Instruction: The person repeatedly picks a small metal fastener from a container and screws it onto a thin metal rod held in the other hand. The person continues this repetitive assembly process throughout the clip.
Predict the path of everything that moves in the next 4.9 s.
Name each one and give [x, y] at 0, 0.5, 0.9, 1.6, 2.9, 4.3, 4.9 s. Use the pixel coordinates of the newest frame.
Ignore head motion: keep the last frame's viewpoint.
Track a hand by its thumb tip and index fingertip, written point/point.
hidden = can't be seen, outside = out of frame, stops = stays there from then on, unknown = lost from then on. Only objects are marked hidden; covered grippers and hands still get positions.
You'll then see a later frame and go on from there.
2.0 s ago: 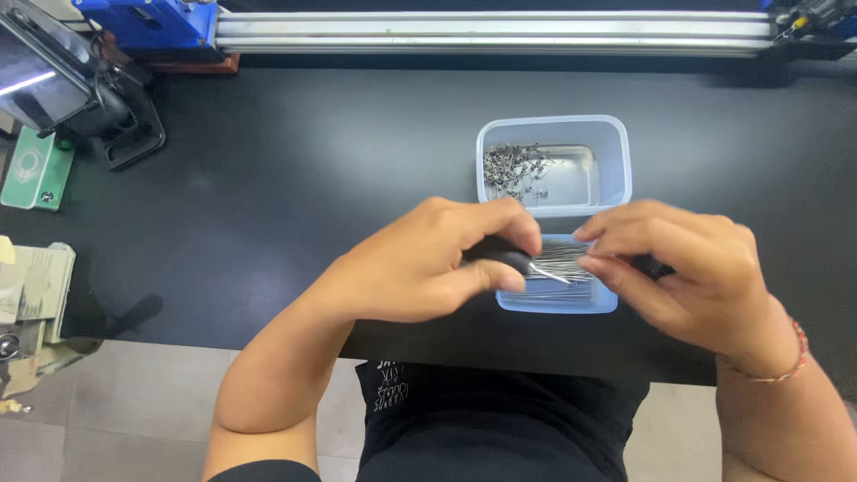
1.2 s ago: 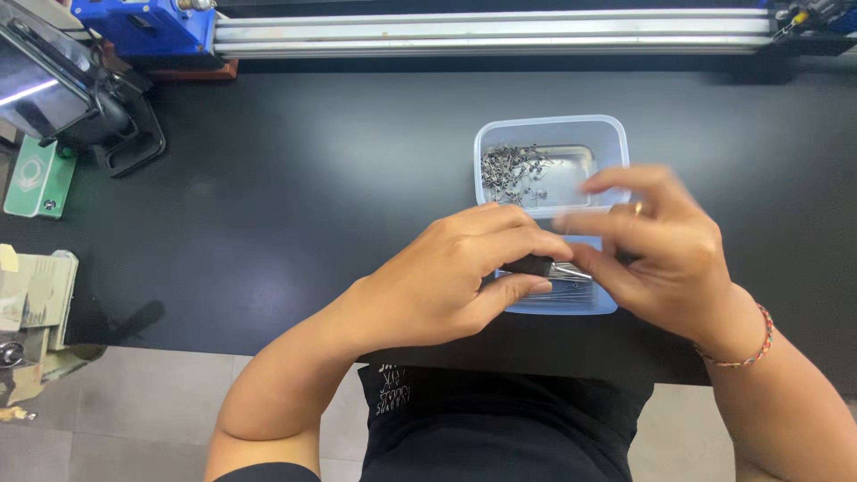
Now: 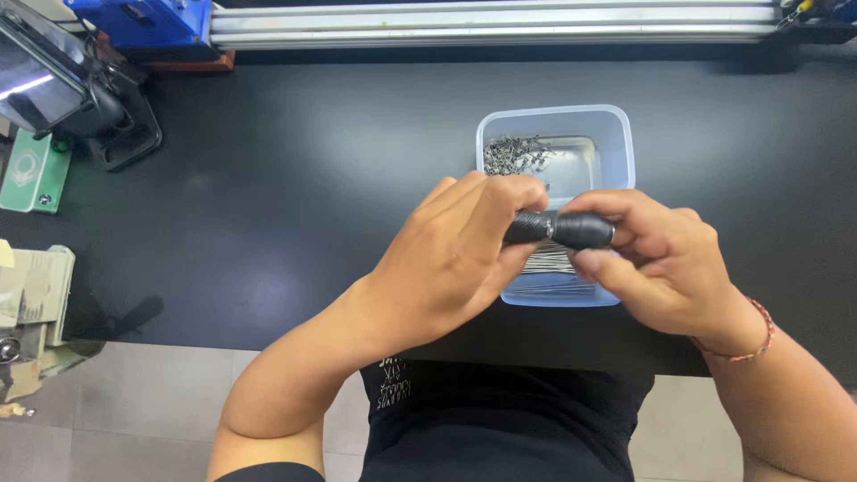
black-handled tool with metal rod: [526, 226] [507, 215] [516, 218] [535, 228] [482, 181] [519, 218] [531, 226]
thin metal wire: hidden hidden hidden hidden hidden [528, 192] [546, 222]
left hand: [521, 239]/[534, 208] [522, 209]/[554, 203] [516, 213]/[564, 205] [549, 223]/[563, 165] [499, 203]/[509, 141] [513, 216]/[529, 202] [531, 237]/[545, 211]
right hand: [581, 250]/[570, 213] [578, 245]/[594, 207] [614, 198]/[591, 221] [591, 244]/[598, 207] [581, 259]/[598, 277] [597, 240]/[604, 216] [610, 247]/[593, 244]

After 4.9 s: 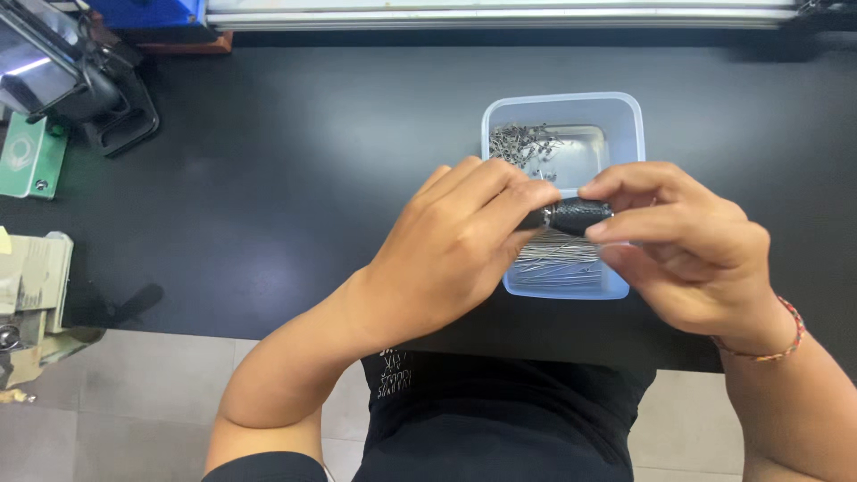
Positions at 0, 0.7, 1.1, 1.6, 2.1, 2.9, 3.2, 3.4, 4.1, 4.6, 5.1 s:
black-handled tool with metal rod: [532, 218] [517, 217] [535, 217] [537, 224] [537, 222] [501, 202] [479, 142] [486, 169] [530, 257] [519, 206] [529, 214]
black oval winding handle: [580, 216] [595, 225] [581, 219] [589, 225] [589, 222] [614, 213] hidden hidden hidden [612, 229] [571, 213]
thin metal wire: [548, 214] [554, 268] [551, 216] [556, 221] [555, 219] hidden hidden hidden hidden hidden hidden
thin metal wire: hidden hidden hidden hidden hidden hidden hidden hidden [563, 258] [531, 201] [542, 210]
left hand: [532, 230]/[547, 202] [521, 209]/[574, 204] [534, 203]/[566, 151] [559, 218]/[572, 159] [520, 203]/[573, 153] [510, 237]/[547, 128] [442, 136]/[482, 111] [483, 181]/[512, 128] [546, 284]/[561, 255] [510, 215]/[528, 191] [522, 211]/[542, 192]
right hand: [613, 239]/[596, 236] [615, 184]/[617, 290] [615, 200]/[605, 278] [606, 216]/[590, 243] [602, 216]/[589, 232] [582, 227]/[610, 203] [563, 269]/[595, 267] [563, 255]/[577, 259] [589, 217]/[580, 238] [592, 241]/[607, 232] [592, 225]/[585, 211]

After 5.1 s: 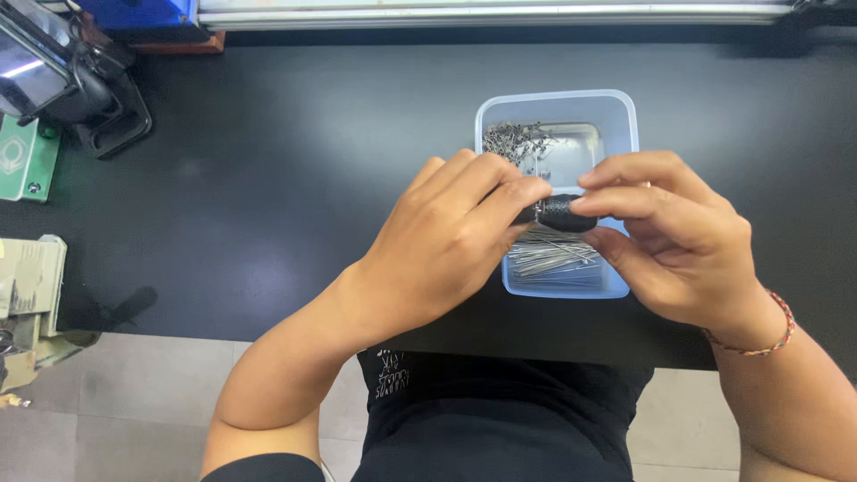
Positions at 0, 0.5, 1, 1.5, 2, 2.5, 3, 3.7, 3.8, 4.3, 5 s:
black-handled tool with metal rod: [525, 214] [526, 221] [532, 217] [534, 220] [503, 209] [506, 207] [504, 197] [502, 185] [505, 181] [495, 167] [531, 266]
black oval winding handle: [568, 213] [585, 218] [588, 218] [589, 217] [590, 222] [588, 223] [642, 207] hidden hidden hidden hidden
thin metal wire: [538, 210] [550, 215] [556, 236] [557, 224] [549, 231] [551, 233] hidden hidden hidden hidden hidden
left hand: [518, 211]/[538, 193] [532, 221]/[534, 202] [513, 202]/[552, 163] [533, 199]/[557, 179] [512, 203]/[555, 193] [516, 203]/[554, 193] [474, 175]/[519, 134] [474, 193]/[504, 181] [479, 187]/[503, 174] [476, 181]/[500, 163] [550, 291]/[565, 264]
right hand: [589, 225]/[581, 211] [586, 230]/[576, 211] [581, 234]/[604, 195] [584, 236]/[609, 195] [577, 243]/[598, 197] [561, 252]/[587, 201] [614, 215]/[639, 209] [556, 264]/[578, 252] [556, 263]/[581, 265] [587, 263]/[582, 276] [612, 241]/[601, 269]

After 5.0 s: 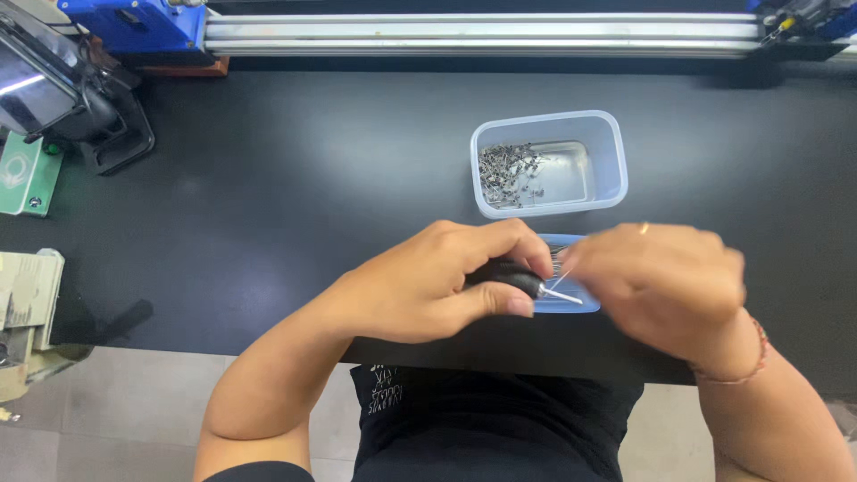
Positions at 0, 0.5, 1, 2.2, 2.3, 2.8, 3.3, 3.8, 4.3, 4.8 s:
black-handled tool with metal rod: [512, 278] [524, 280] [513, 230] [492, 235] [524, 247] [490, 232] [492, 234] [496, 232] [441, 174] [482, 227]
black oval winding handle: hidden hidden [584, 237] [567, 241] [574, 249] [571, 242] [574, 246] [570, 243] [626, 227] hidden
thin metal wire: [560, 278] [551, 279] [526, 227] [542, 268] [546, 268] [543, 249] [537, 252] [536, 251] hidden hidden
left hand: [528, 302]/[543, 277] [540, 306]/[560, 279] [507, 238]/[526, 219] [489, 225]/[533, 219] [525, 233]/[542, 215] [487, 228]/[537, 221] [500, 232]/[539, 220] [499, 227]/[541, 218] [427, 178]/[462, 123] [489, 246]/[508, 204]
right hand: [586, 256]/[577, 282] [574, 250]/[566, 257] [581, 260]/[591, 207] [583, 260]/[585, 200] [568, 270]/[587, 225] [568, 264]/[587, 226] [568, 265]/[587, 224] [543, 270]/[567, 224] [593, 226]/[606, 220] [551, 256]/[559, 261]

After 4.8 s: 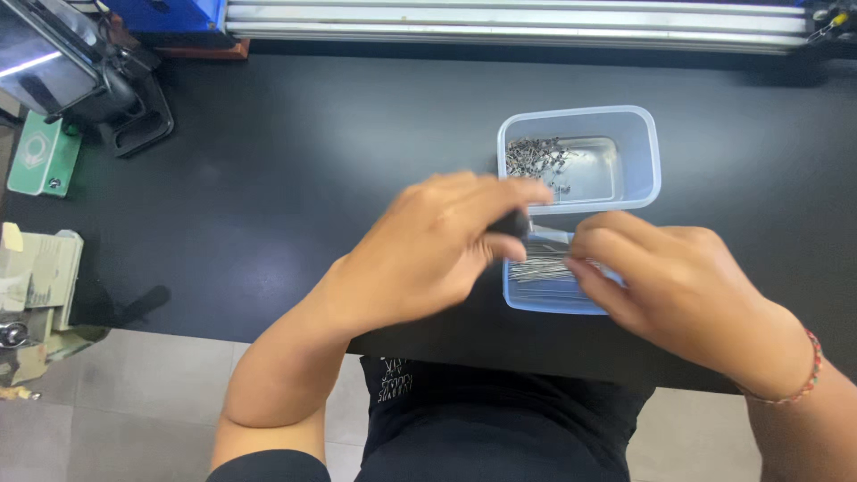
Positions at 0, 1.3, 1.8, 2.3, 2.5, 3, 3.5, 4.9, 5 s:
black-handled tool with metal rod: [512, 225] [537, 235] [537, 227] [545, 231] [546, 234] [528, 225] [531, 229] [542, 228] [509, 208]
black oval winding handle: hidden [656, 247] [609, 229] [590, 231] [591, 235] [600, 236] [600, 239] [605, 238] [621, 236]
thin metal wire: hidden [551, 231] [549, 223] [559, 228] [566, 280] [575, 261] [581, 246] [571, 231] hidden
left hand: [518, 244]/[542, 202] [540, 250]/[555, 219] [529, 223]/[550, 211] [537, 237]/[564, 212] [556, 245]/[565, 215] [518, 222]/[573, 211] [520, 226]/[575, 214] [554, 257]/[590, 161] [516, 234]/[561, 154]
right hand: [579, 257]/[588, 262] [629, 262]/[632, 248] [611, 250]/[619, 226] [600, 249]/[609, 224] [626, 267]/[589, 236] [620, 257]/[626, 187] [631, 218]/[605, 214] [583, 260]/[608, 219] [588, 245]/[617, 229]

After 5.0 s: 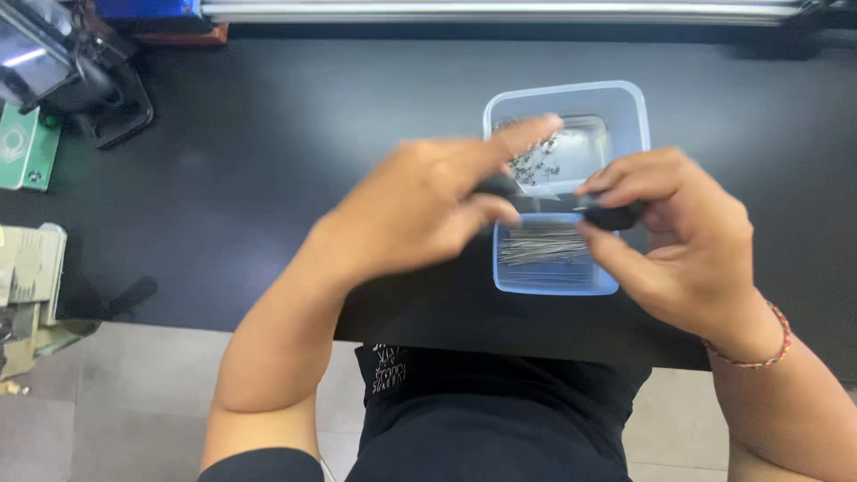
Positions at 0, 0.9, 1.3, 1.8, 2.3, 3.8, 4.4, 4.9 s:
black-handled tool with metal rod: [498, 186] [523, 267] [537, 265] [532, 207] [531, 204] [515, 205] stops
black oval winding handle: [613, 213] hidden hidden [615, 220] [597, 203] [592, 221] stops
thin metal wire: hidden [565, 278] [569, 270] [545, 203] [543, 200] [565, 230] [558, 229] [565, 226]
left hand: [506, 214]/[550, 127] [548, 299]/[565, 269] [557, 301]/[585, 270] [531, 218]/[549, 192] [531, 207]/[546, 186] [505, 203]/[561, 193] [520, 200]/[565, 199] [522, 202]/[564, 196]
right hand: [580, 223]/[609, 206] [601, 270]/[573, 276] [593, 246]/[581, 252] [599, 242]/[613, 206] [598, 225]/[613, 197] [608, 243]/[621, 179] [587, 246]/[612, 204] [572, 264]/[593, 196]

